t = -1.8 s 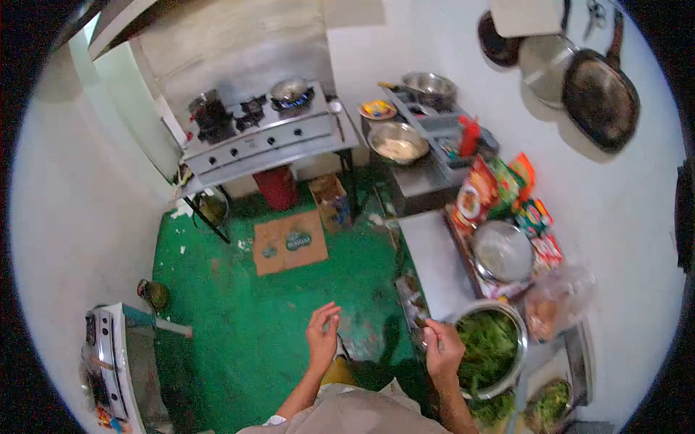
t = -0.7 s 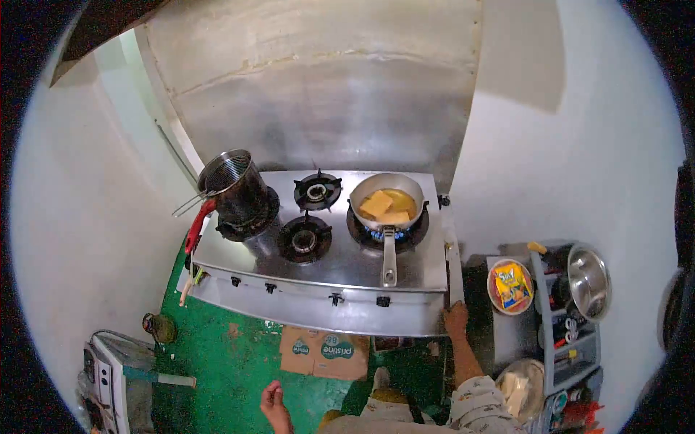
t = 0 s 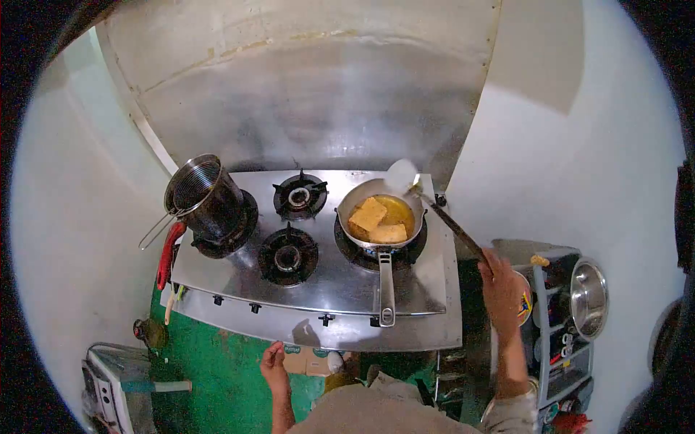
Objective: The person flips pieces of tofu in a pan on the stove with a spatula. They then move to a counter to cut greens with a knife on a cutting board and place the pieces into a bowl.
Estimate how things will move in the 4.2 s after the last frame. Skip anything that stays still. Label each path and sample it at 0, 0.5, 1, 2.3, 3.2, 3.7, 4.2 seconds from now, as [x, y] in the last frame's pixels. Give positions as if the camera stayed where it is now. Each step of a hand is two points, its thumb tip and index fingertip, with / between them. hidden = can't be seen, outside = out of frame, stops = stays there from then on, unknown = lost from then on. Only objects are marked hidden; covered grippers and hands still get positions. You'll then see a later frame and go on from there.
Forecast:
metal spatula with dark handle: [440, 214] [420, 205] [412, 199] [392, 205] [372, 199] [370, 212] hidden
fried tofu piece: [368, 214] [366, 212] [355, 206] [343, 206] [348, 227] [340, 217] [341, 216]
left hand: [280, 348]/[279, 343] [260, 336]/[259, 329] [258, 328]/[258, 323] [265, 332]/[265, 327] [262, 334]/[262, 328] [270, 325]/[270, 319] [275, 326]/[275, 320]
right hand: [484, 264]/[488, 249] [457, 210]/[461, 207] [454, 197]/[454, 188] [422, 193]/[429, 191] [387, 178]/[392, 173] [402, 192]/[405, 196] [396, 197]/[396, 192]

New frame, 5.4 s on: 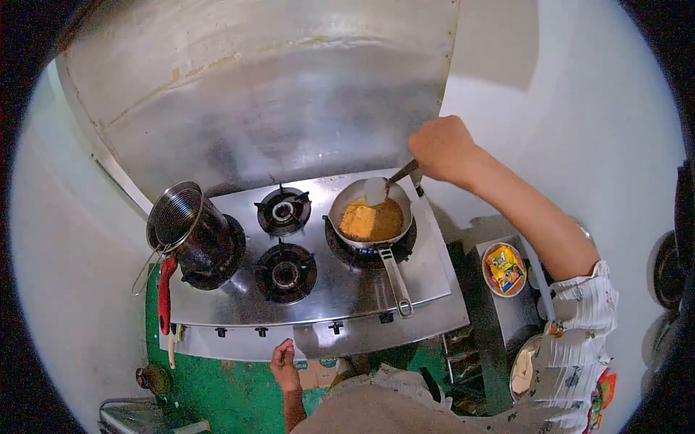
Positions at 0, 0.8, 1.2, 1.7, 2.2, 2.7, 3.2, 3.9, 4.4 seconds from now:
metal spatula with dark handle: [400, 176] [394, 202] [388, 189] [413, 193] [419, 191] [422, 205] [413, 219] [425, 201] [425, 201]
fried tofu piece: [388, 220] [385, 229] [377, 231] [375, 232] [375, 232] [381, 232] [382, 215] [380, 222] [381, 223]
left hand: [290, 345]/[290, 340] [293, 346]/[291, 342] [291, 347]/[290, 343] [292, 348]/[291, 344] [293, 347]/[292, 343] [296, 347]/[295, 342] [298, 347]/[297, 342] [408, 284]/[410, 290] [404, 282]/[406, 291]
right hand: [427, 155]/[431, 151] [420, 193]/[422, 188] [417, 180]/[418, 177] [441, 172]/[443, 172] [470, 175]/[455, 170] [486, 197]/[471, 186] [471, 210]/[451, 201] [479, 202]/[457, 191] [482, 206]/[467, 191]

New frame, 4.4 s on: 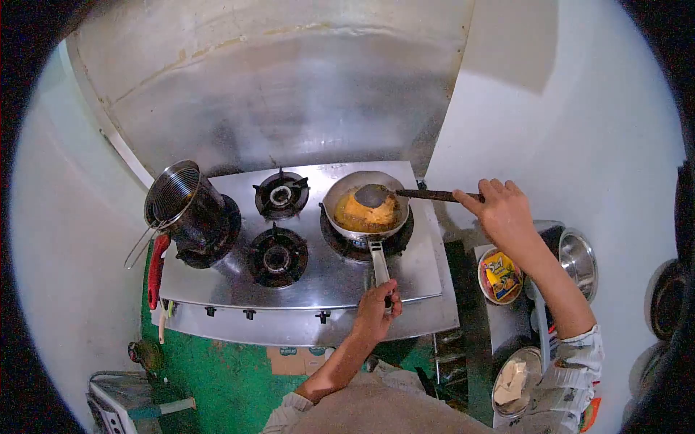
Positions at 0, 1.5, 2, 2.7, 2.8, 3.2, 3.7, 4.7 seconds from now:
metal spatula with dark handle: [418, 194] [416, 198] [419, 190] [416, 194] [420, 193] [425, 190] [422, 199] [417, 209]
left hand: [391, 277]/[392, 286] [379, 278]/[389, 279] [374, 279]/[389, 281] [378, 285]/[397, 288] stops
right hand: [477, 205]/[463, 188] [478, 204]/[458, 189] [461, 200]/[450, 185] [467, 199]/[458, 187] [470, 199]/[461, 186] [476, 198]/[467, 185] [475, 204]/[466, 190] [465, 210]/[458, 201]

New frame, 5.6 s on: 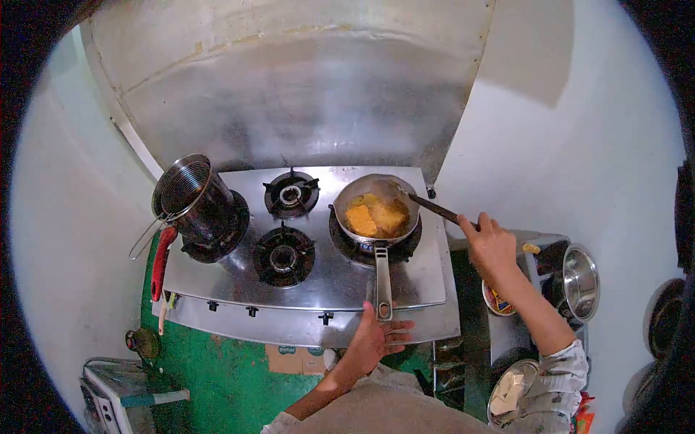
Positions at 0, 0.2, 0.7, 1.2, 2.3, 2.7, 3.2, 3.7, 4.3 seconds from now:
metal spatula with dark handle: [429, 205] [428, 216] [430, 228] [437, 236] [445, 242] [479, 235] [443, 275] [444, 293] [444, 293]
left hand: [366, 302]/[397, 303] [347, 314]/[377, 316] [346, 328]/[375, 326] [351, 346]/[378, 342] [370, 359]/[394, 356] [366, 363]/[391, 358] [363, 371]/[383, 369] [369, 396]/[383, 399] outside
right hand: [474, 234]/[465, 214] [473, 250]/[460, 230] [476, 266]/[463, 243] [476, 271]/[467, 250] [476, 276]/[471, 261] [484, 280]/[491, 261] [439, 303]/[447, 299] [428, 369]/[433, 363] outside

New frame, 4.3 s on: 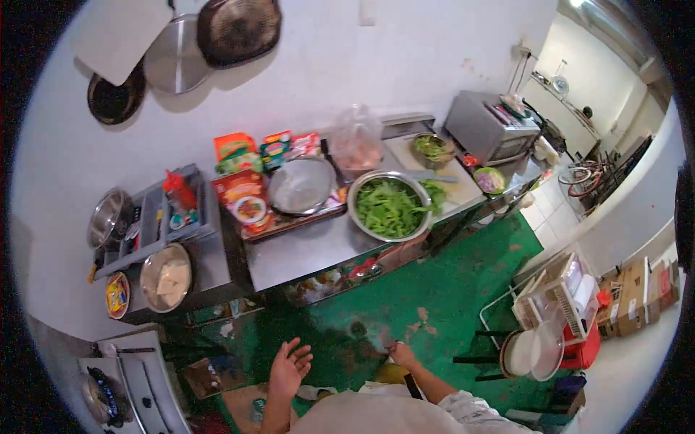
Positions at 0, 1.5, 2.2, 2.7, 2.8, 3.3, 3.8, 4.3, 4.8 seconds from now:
gray-blue kitchen knife: [432, 177] [455, 141] [474, 129] [472, 137] [472, 139] [456, 153] [417, 167] [442, 149] [472, 123]
leafy green stalk: hidden hidden [431, 170] [442, 169] [442, 170] [438, 179] [415, 194] [408, 195] hidden
left hand: [282, 341]/[297, 340] [439, 177]/[436, 177] [431, 172]/[428, 168] [441, 169]/[436, 169] [443, 172]/[437, 170] [434, 181]/[429, 181] [415, 198]/[410, 201] [416, 196]/[409, 193] [447, 188]/[442, 184]
right hand: [384, 351]/[386, 346] [453, 171]/[450, 166] [471, 158]/[465, 160] [469, 160]/[456, 159] [470, 159]/[454, 158] [450, 167]/[446, 175] [415, 180]/[405, 176] [440, 159]/[422, 162] [465, 143]/[455, 144]

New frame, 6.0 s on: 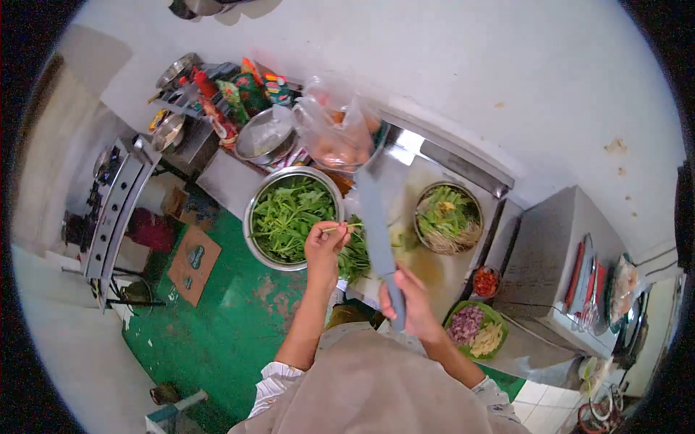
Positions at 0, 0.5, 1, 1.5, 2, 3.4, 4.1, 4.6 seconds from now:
gray-blue kitchen knife: [380, 245] [295, 223] [278, 219] [436, 208] [452, 231] [259, 213] [262, 205] [238, 206]
leafy green stalk: [347, 227] [304, 225] [262, 216] hidden hidden hidden hidden hidden
leafy green stalk: hidden hidden hidden [378, 248] [393, 250] [267, 238] [250, 223] [247, 221]
left hand: [343, 224]/[338, 221] [282, 233]/[283, 232] [270, 231]/[263, 218] [370, 260]/[376, 251] [386, 264]/[391, 256] [256, 248]/[257, 248] [243, 232]/[246, 233] [248, 221]/[247, 221]
right hand: [403, 265]/[386, 257] [307, 234]/[302, 230] [289, 215]/[282, 224] [446, 215]/[437, 211] [461, 242]/[454, 233] [270, 228]/[281, 231] [271, 203]/[270, 213] [254, 219]/[261, 223]

